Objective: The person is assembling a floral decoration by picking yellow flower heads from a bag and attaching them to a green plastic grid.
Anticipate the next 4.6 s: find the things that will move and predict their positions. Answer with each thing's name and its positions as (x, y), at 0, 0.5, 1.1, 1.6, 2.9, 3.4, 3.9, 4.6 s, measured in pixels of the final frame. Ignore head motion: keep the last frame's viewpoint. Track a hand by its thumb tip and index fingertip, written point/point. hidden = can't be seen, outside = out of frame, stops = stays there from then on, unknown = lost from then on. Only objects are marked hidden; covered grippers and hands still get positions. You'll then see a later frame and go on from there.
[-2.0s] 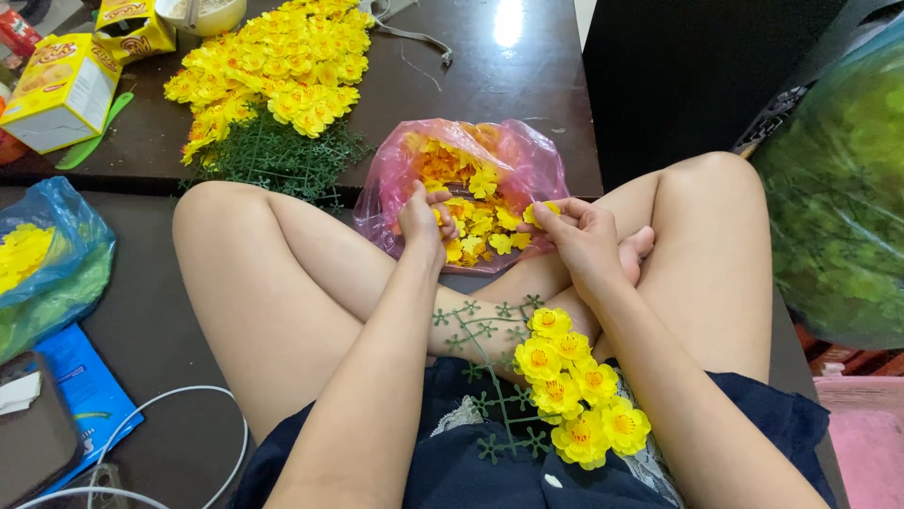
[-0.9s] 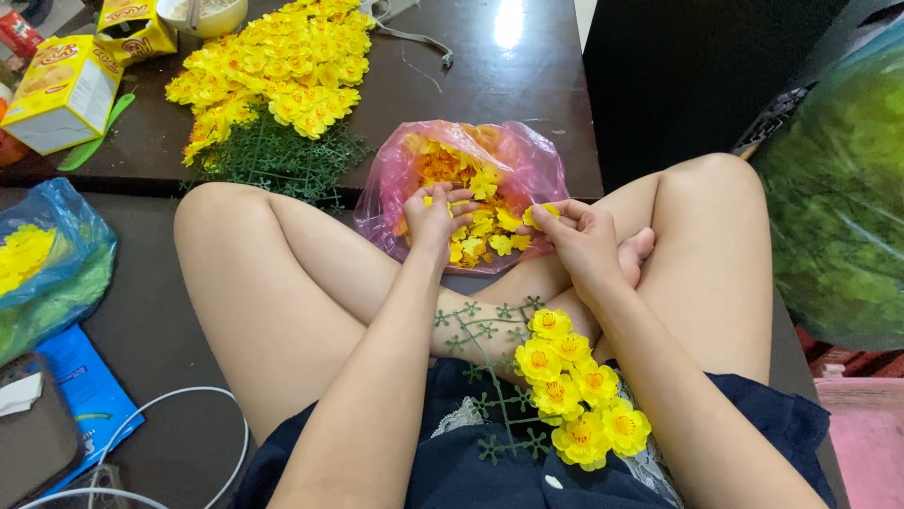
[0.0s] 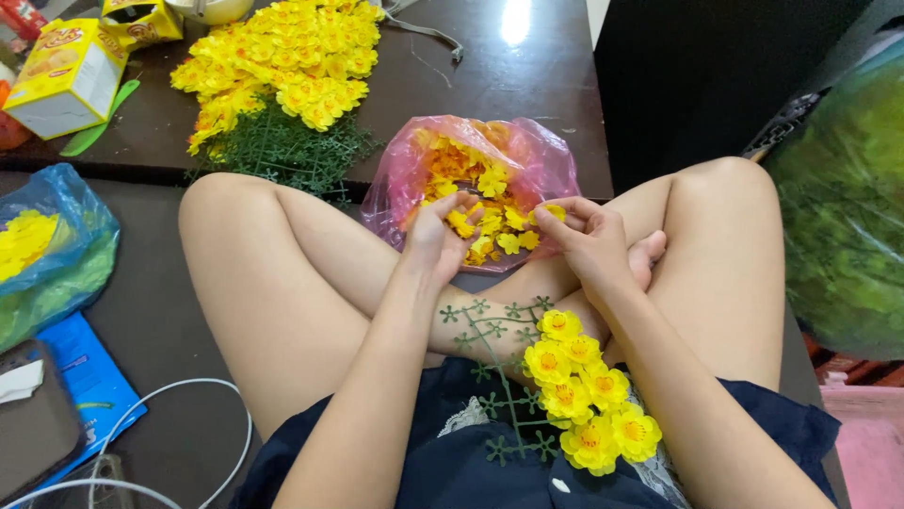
yellow fabric petal layer: (462, 222) (475, 242) (504, 243) (509, 242) (507, 240) (495, 239) (511, 226) (502, 228)
left hand: (454, 195)/(462, 193) (455, 191)/(497, 218) (530, 261)/(516, 217) (528, 259)/(523, 216) (526, 256)/(522, 218) (519, 248)/(517, 225) (481, 201)/(505, 201) (489, 216)/(486, 217)
right hand: (540, 210)/(541, 205) (511, 228)/(523, 204) (524, 234)/(536, 218) (530, 232)/(539, 214) (526, 243)/(540, 212) (515, 255)/(535, 216) (529, 235)/(552, 202) (529, 222)/(523, 201)

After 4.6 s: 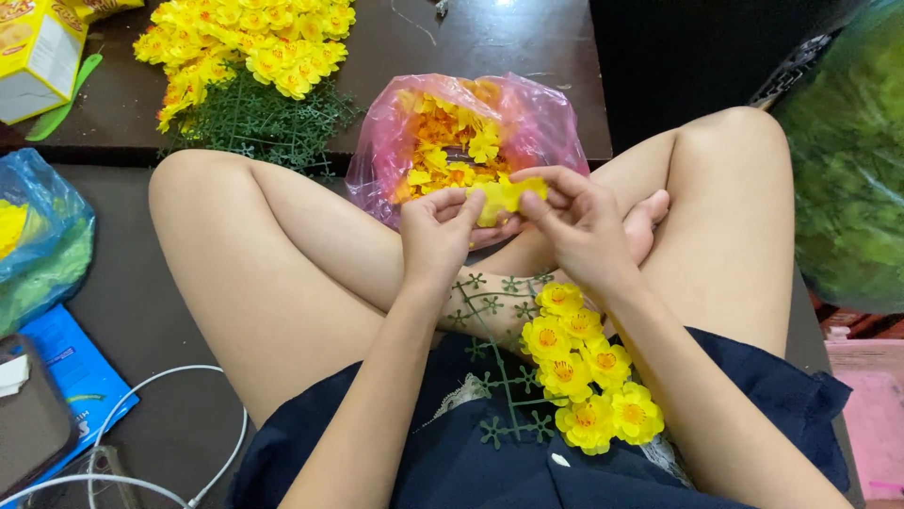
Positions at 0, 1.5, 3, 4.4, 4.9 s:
green plastic grid with yellow flowers: (552, 363) (552, 363) (559, 344) (531, 327) (528, 320)
yellow flower head: (528, 192) (515, 207) (541, 248) (529, 263) (525, 255)
yellow fabric petal layer: (493, 202) (511, 213) (539, 250) (528, 264) (524, 256)
left hand: (478, 190)/(475, 191) (505, 198)/(508, 194) (518, 298)/(510, 284) (508, 250)/(514, 248) (510, 246)/(508, 235)
right hand: (520, 195)/(513, 172) (514, 210)/(527, 212) (542, 260)/(539, 238) (524, 266)/(526, 255) (521, 260)/(528, 248)

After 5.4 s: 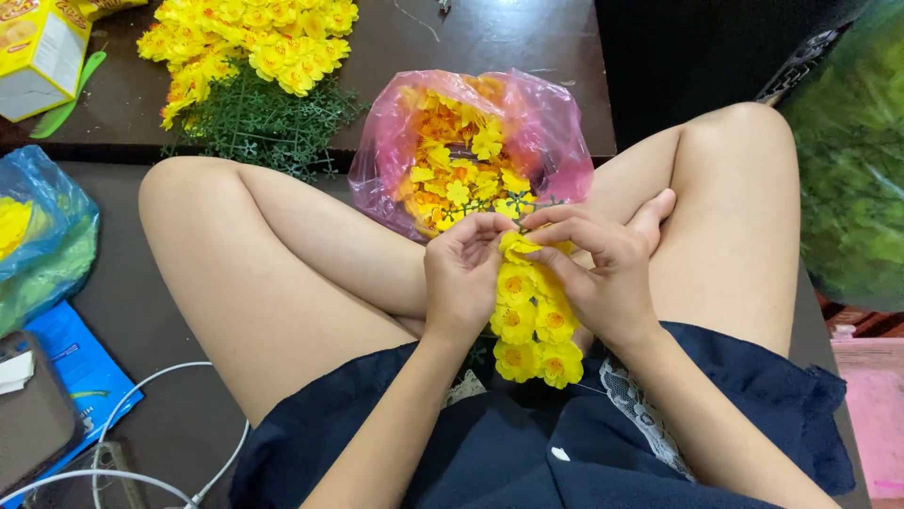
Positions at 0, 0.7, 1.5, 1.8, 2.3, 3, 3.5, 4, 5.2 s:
green plastic grid with yellow flowers: (523, 311) (526, 321) (515, 331) stops
yellow flower head: (518, 249) (534, 250) (521, 274) stops
yellow fabric petal layer: hidden hidden hidden hidden (483, 167) (507, 204) (516, 207) (521, 209) hidden
left hand: (514, 235)/(517, 230) (522, 246)/(526, 234) (444, 190)/(434, 180) (454, 201)/(444, 190) (440, 183)/(440, 180) (497, 203)/(496, 198) (507, 215)/(516, 213) (514, 196)/(511, 209) (513, 210)/(513, 214)
right hand: (521, 249)/(522, 246) (540, 242)/(545, 249) (502, 217)/(511, 200) (475, 186)/(456, 188) (466, 179)/(470, 176) (526, 186)/(515, 202) (530, 193)/(524, 206) (537, 190)/(518, 223) (518, 214)/(517, 208)

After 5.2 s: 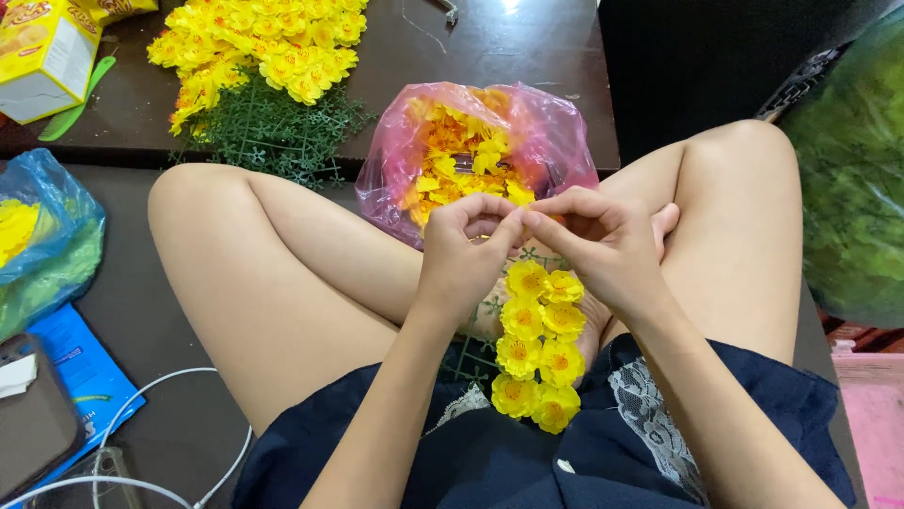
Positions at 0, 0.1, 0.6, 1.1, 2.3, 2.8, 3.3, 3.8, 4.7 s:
yellow fabric petal layer: hidden hidden (547, 201) (521, 197) hidden hidden (524, 201) (561, 220) (558, 227)
yellow fabric petal layer: hidden hidden (512, 226) (480, 201) hidden hidden hidden hidden hidden
left hand: (520, 215)/(520, 219) (521, 219)/(521, 221) (505, 235)/(511, 244) (476, 208)/(463, 183) (486, 206)/(498, 200) (493, 207)/(508, 198) (495, 194)/(497, 189) (520, 172)/(504, 146) (525, 212)/(514, 181)
right hand: (526, 219)/(525, 213) (530, 214)/(526, 213) (559, 194)/(553, 193) (517, 197)/(519, 168) (493, 211)/(505, 211) (507, 201)/(512, 211) (542, 201)/(528, 196) (571, 197)/(549, 207) (568, 202)/(546, 217)

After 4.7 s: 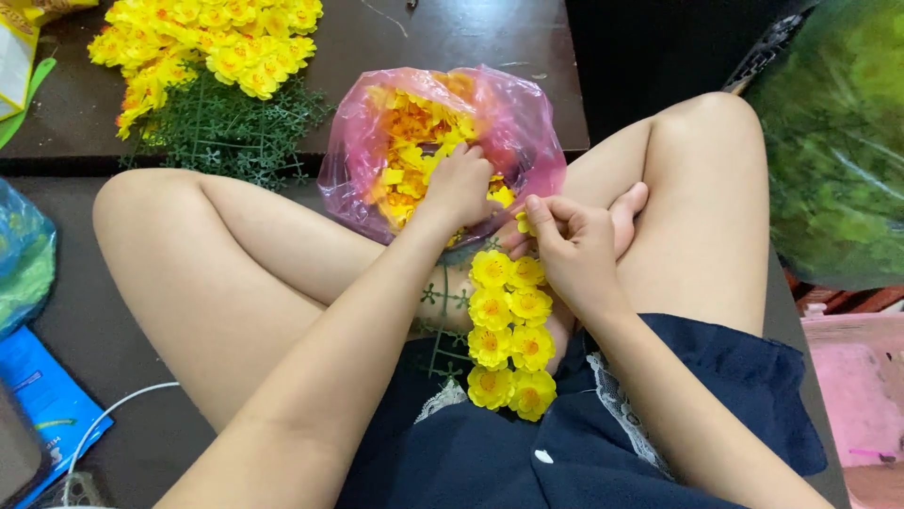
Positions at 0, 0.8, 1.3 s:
left hand: (497, 208)/(484, 177) (438, 140)/(455, 146) (458, 246)/(443, 215)

